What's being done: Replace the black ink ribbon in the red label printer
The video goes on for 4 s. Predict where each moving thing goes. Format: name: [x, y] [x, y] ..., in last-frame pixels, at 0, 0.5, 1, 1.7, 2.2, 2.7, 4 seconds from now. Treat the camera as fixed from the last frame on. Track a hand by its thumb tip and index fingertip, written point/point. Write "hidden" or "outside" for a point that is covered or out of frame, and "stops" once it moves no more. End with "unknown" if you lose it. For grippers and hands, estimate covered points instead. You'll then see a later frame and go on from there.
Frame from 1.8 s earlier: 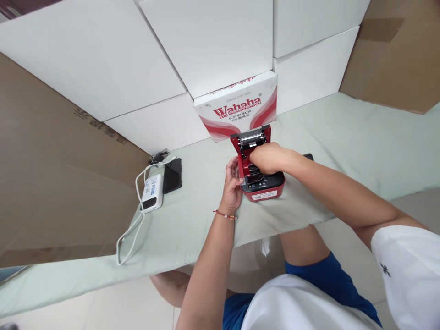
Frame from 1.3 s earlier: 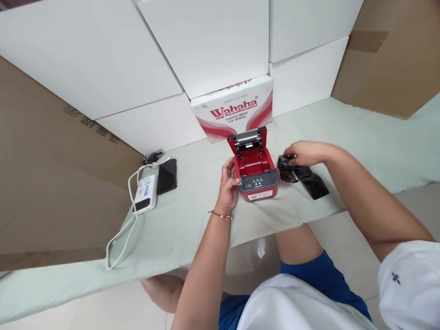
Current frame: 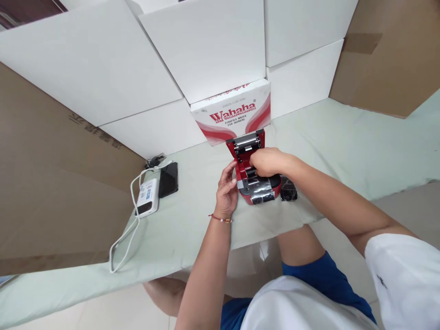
wide black ink ribbon roll with white core: [259, 177] [255, 180] [255, 180] [260, 185] [255, 176] hidden [305, 172]
left hand: [236, 179]/[235, 163] [236, 178]/[227, 159] [219, 172]/[239, 172] [240, 182]/[218, 158] [242, 182]/[221, 158] [241, 182]/[226, 159] [233, 175]/[226, 159]
right hand: [259, 171]/[255, 172] [247, 136]/[242, 130] [264, 166]/[258, 174] [269, 186]/[261, 191] [253, 172]/[261, 180] unknown

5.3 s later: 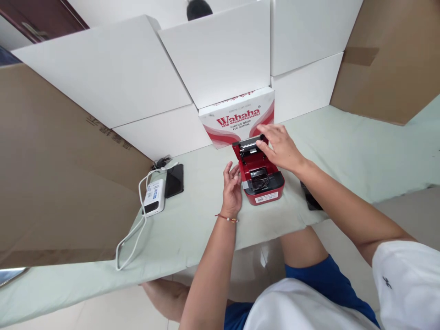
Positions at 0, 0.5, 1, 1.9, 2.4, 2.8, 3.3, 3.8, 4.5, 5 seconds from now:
small black ink ribbon roll: [258, 176] hidden hidden hidden [290, 172] [294, 191] stops
wide black ink ribbon roll with white core: [311, 197] [311, 197] [311, 197] [311, 197] [311, 197] [312, 179] [275, 172] [261, 179] [262, 184] [262, 184]
left hand: [236, 175]/[231, 162] [224, 173]/[242, 172] [244, 184]/[226, 162] [246, 182]/[235, 163] [246, 181]/[238, 163] [245, 181]/[238, 164] [244, 182]/[237, 164] [245, 182]/[237, 163] [224, 173]/[232, 162] [243, 182]/[231, 165]
right hand: [258, 141]/[254, 131] [268, 165]/[268, 177] [268, 172]/[262, 174] unknown

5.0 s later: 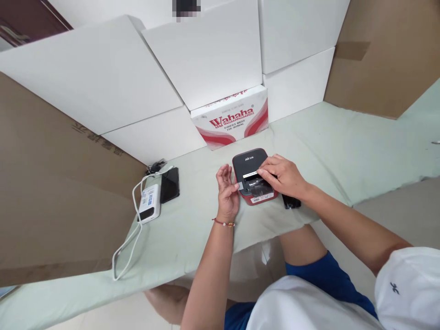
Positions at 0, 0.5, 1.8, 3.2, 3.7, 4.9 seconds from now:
small black ink ribbon roll: [291, 200] [291, 200] [291, 200] [254, 178] [251, 182] [254, 183]
wide black ink ribbon roll with white core: [257, 185] [256, 189] [307, 171] [306, 207] stops
right hand: [258, 170]/[259, 177] [261, 181]/[258, 187] [299, 162]/[305, 164] [253, 171]/[248, 168] [255, 177]/[250, 183] [258, 175]/[256, 177]

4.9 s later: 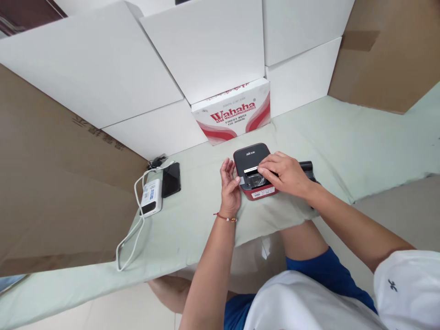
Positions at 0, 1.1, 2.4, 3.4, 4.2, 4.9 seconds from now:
small black ink ribbon roll: [256, 180] hidden [287, 192] stops
wide black ink ribbon roll with white core: [307, 171] [307, 171] hidden [259, 178] stops
left hand: [239, 178]/[228, 161] [243, 177]/[230, 160] [240, 177]/[236, 162] [241, 178]/[234, 162] [238, 177]/[241, 170] [240, 179]/[222, 160]

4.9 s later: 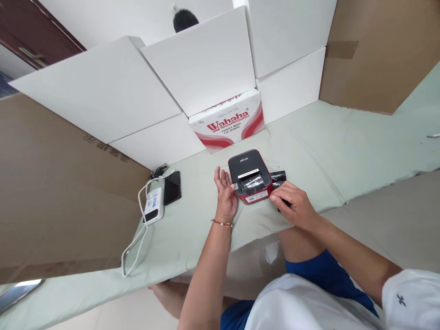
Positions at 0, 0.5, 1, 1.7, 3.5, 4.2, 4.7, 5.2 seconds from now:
small black ink ribbon roll: [278, 180] [278, 180] [278, 180] [282, 189] [247, 176] [247, 173] [248, 180] [247, 177]
wide black ink ribbon roll with white core: [252, 183] [252, 183] [249, 176] [302, 185] stops
left hand: [235, 184]/[218, 167] [234, 183]/[223, 170] [235, 184]/[227, 170] [233, 183]/[231, 173] [249, 197]/[254, 189] [250, 200]/[255, 193] [248, 198]/[255, 194] [227, 192]/[225, 176]
right hand: [272, 196]/[272, 205] [257, 163]/[253, 167] [251, 168]/[248, 166] [278, 176]/[273, 172] [250, 175]/[252, 175] [236, 149]/[235, 151] [256, 162]/[261, 164] [260, 166]/[264, 170]

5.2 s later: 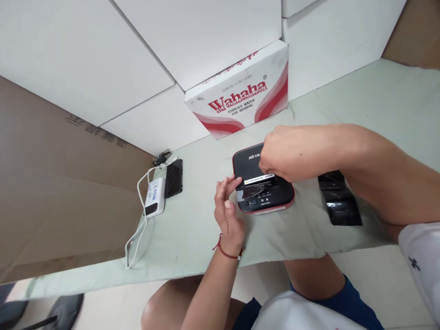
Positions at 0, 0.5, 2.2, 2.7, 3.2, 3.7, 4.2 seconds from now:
small black ink ribbon roll: [256, 190] [256, 190] [256, 190] [257, 183] [277, 175] [293, 168] [297, 169]
wide black ink ribbon roll with white core: [337, 192] [337, 192] [337, 192] [337, 192] [337, 192] [337, 192] [337, 183]
left hand: [230, 203]/[229, 181] [235, 190]/[213, 166] [244, 192]/[218, 166] [243, 191]/[231, 169] [243, 190]/[236, 172] stops
right hand: [279, 169]/[284, 177] [283, 170]/[279, 177] [260, 176]/[261, 181] [260, 167]/[256, 169] unknown

